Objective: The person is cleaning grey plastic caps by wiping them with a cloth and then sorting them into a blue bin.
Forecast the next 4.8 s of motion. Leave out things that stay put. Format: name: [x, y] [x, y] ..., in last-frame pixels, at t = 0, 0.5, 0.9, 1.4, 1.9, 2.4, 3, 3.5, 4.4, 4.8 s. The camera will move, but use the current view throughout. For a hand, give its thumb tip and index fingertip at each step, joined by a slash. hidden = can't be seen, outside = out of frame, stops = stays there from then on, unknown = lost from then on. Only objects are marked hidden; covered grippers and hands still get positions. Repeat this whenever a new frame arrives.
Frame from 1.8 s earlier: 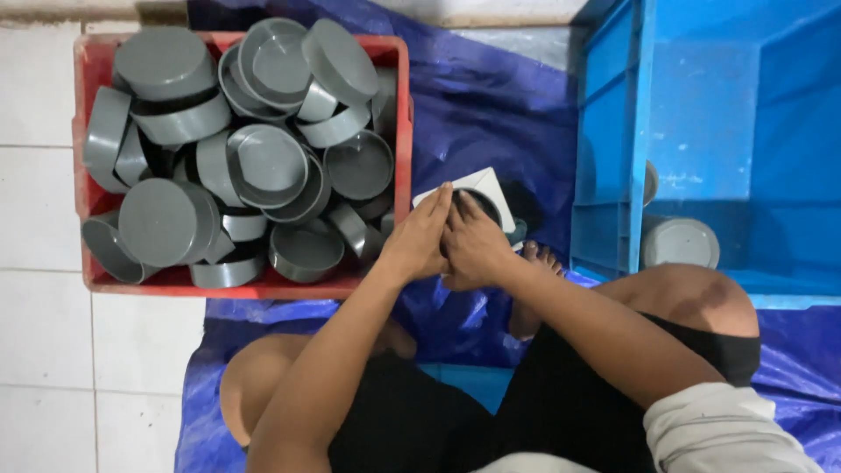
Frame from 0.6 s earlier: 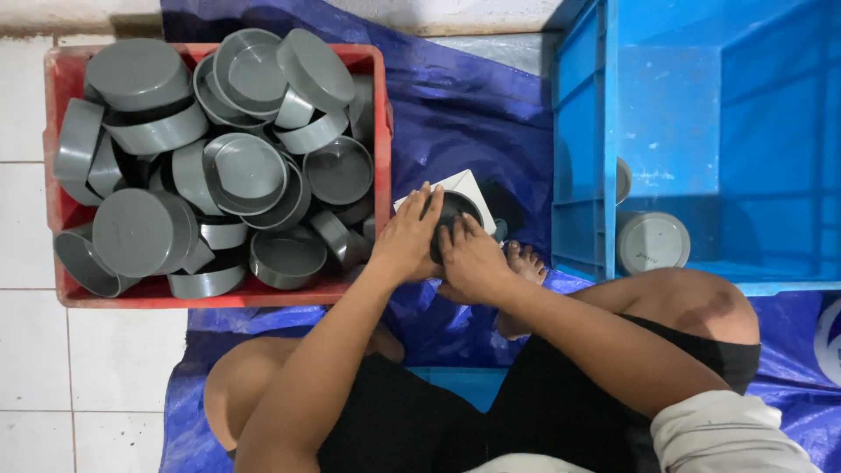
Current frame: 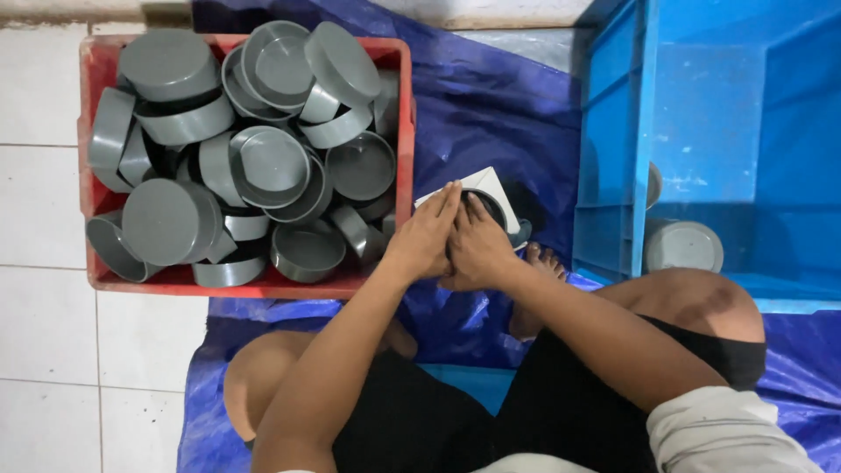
dark teal cloth: [518, 233] [520, 232] [515, 233] [519, 234] [517, 235] [498, 235] [522, 232] [522, 234] [518, 232] [509, 235]
left hand: [447, 267]/[458, 185] [452, 268]/[455, 188] [440, 234]/[432, 188] [446, 262]/[456, 187] [449, 266]/[450, 188] [450, 246]/[455, 189] [455, 274]/[456, 190] [460, 269]/[455, 189] [455, 269]/[458, 184] [452, 257]/[451, 187]
right hand: [442, 289]/[441, 214] [444, 283]/[458, 205] [456, 281]/[448, 230] [439, 288]/[462, 218] [443, 287]/[443, 214] [447, 303]/[454, 240] [443, 286]/[441, 219] [456, 284]/[458, 217] [457, 289]/[471, 229] [442, 303]/[453, 240]

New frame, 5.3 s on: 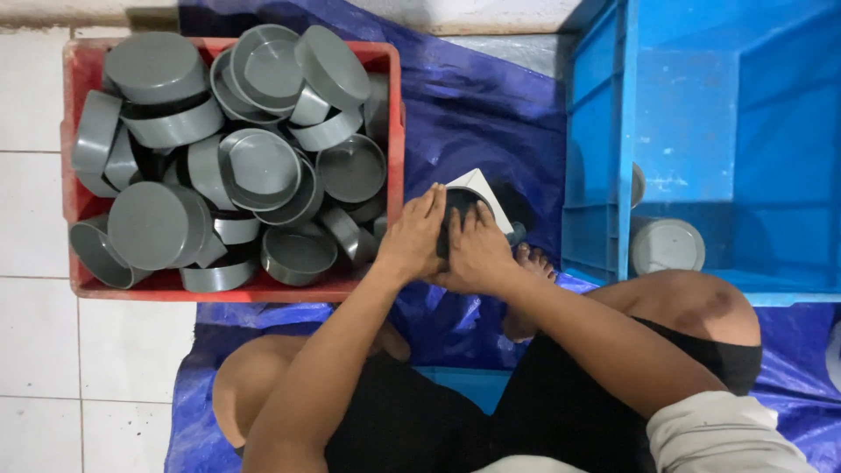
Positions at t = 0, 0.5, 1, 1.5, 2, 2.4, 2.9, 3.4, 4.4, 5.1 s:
dark teal cloth: [510, 233] [510, 228] [491, 233] [468, 233] [470, 239] [487, 235] [491, 233] [500, 230] [473, 225] [472, 233]
left hand: [440, 261]/[442, 191] [444, 264]/[440, 187] [445, 260]/[439, 186] [446, 266]/[438, 187] [437, 271]/[448, 192] [445, 263]/[442, 196] [452, 266]/[443, 196] [455, 270]/[449, 197] [452, 258]/[451, 210] [461, 263]/[451, 203]
right hand: [427, 281]/[452, 213] [438, 276]/[433, 216] [460, 286]/[447, 237] [478, 241]/[468, 235] [471, 263]/[464, 258] [462, 265]/[452, 254] [463, 265]/[455, 255] [465, 262]/[463, 256] [486, 249]/[471, 234] [477, 258]/[461, 244]

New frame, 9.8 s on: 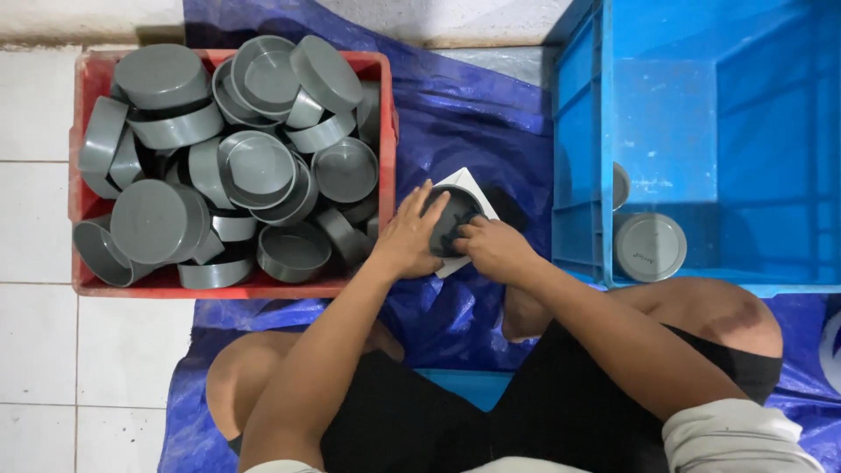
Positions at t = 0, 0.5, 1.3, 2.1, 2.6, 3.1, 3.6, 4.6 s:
grey plastic cap: [449, 221] [452, 219] [453, 222] [453, 213] [454, 214] [453, 217] [457, 215] [436, 204]
dark teal cloth: [459, 231] [459, 234] [461, 234] [460, 229] [458, 231] [461, 231] [460, 233] [473, 204]
left hand: [440, 267]/[447, 195] [440, 262]/[444, 196] [444, 266]/[444, 206] [447, 258]/[438, 196] [446, 259]/[439, 200] [451, 260]/[439, 201] [448, 256]/[441, 207] [449, 235]/[428, 231]
right hand: [472, 251]/[463, 250] [479, 254]/[460, 249] [476, 259]/[462, 250] [475, 255]/[456, 247] [471, 260]/[457, 251] [472, 249]/[470, 257] [474, 267]/[458, 249] [469, 223]/[462, 206]

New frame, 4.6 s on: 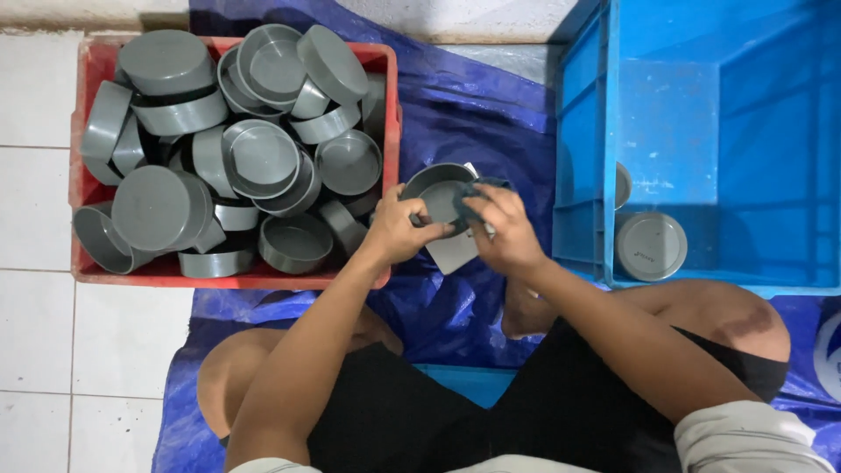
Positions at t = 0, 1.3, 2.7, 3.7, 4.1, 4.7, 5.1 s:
dark teal cloth: [476, 198] [485, 204] [486, 203] [475, 220] [486, 203] [474, 215] [480, 213]
left hand: [452, 229]/[431, 225] [461, 237]/[436, 229] [464, 236]/[440, 229] [449, 250]/[447, 233] [450, 242]/[440, 243] [451, 240]/[442, 242] [441, 244]/[434, 243]
right hand: [472, 217]/[465, 200] [480, 229]/[465, 211] [477, 235]/[478, 202] [470, 243]/[462, 237] [480, 226]/[472, 220] [468, 243]/[462, 232] [469, 241]/[464, 229]

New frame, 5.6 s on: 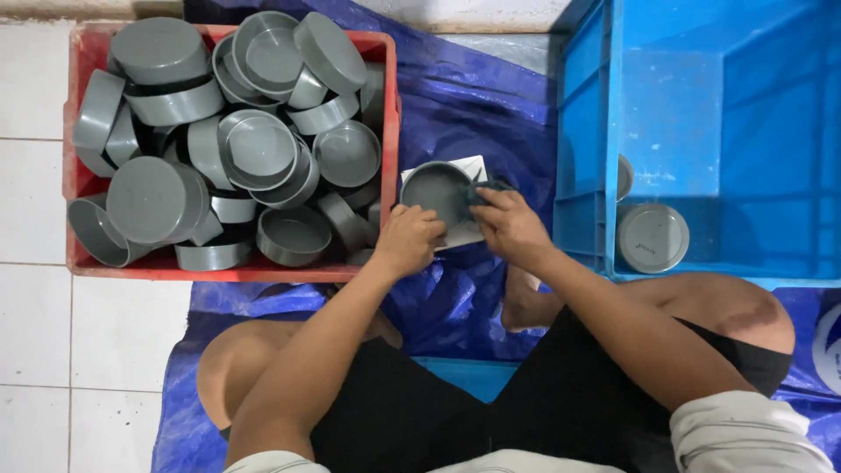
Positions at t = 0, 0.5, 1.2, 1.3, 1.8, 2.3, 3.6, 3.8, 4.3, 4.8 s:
dark teal cloth: [485, 193] [470, 211] [466, 210] [468, 209] [484, 192] [480, 198] [477, 192] [460, 215] [477, 192] [466, 216]
right hand: [479, 218]/[474, 211] [461, 237]/[457, 228] [461, 237]/[455, 228] [462, 234]/[456, 227] [479, 215]/[471, 206] [473, 223]/[469, 215] [484, 210]/[478, 192] [458, 243]/[451, 224] [485, 211]/[474, 196] [459, 233]/[457, 219]

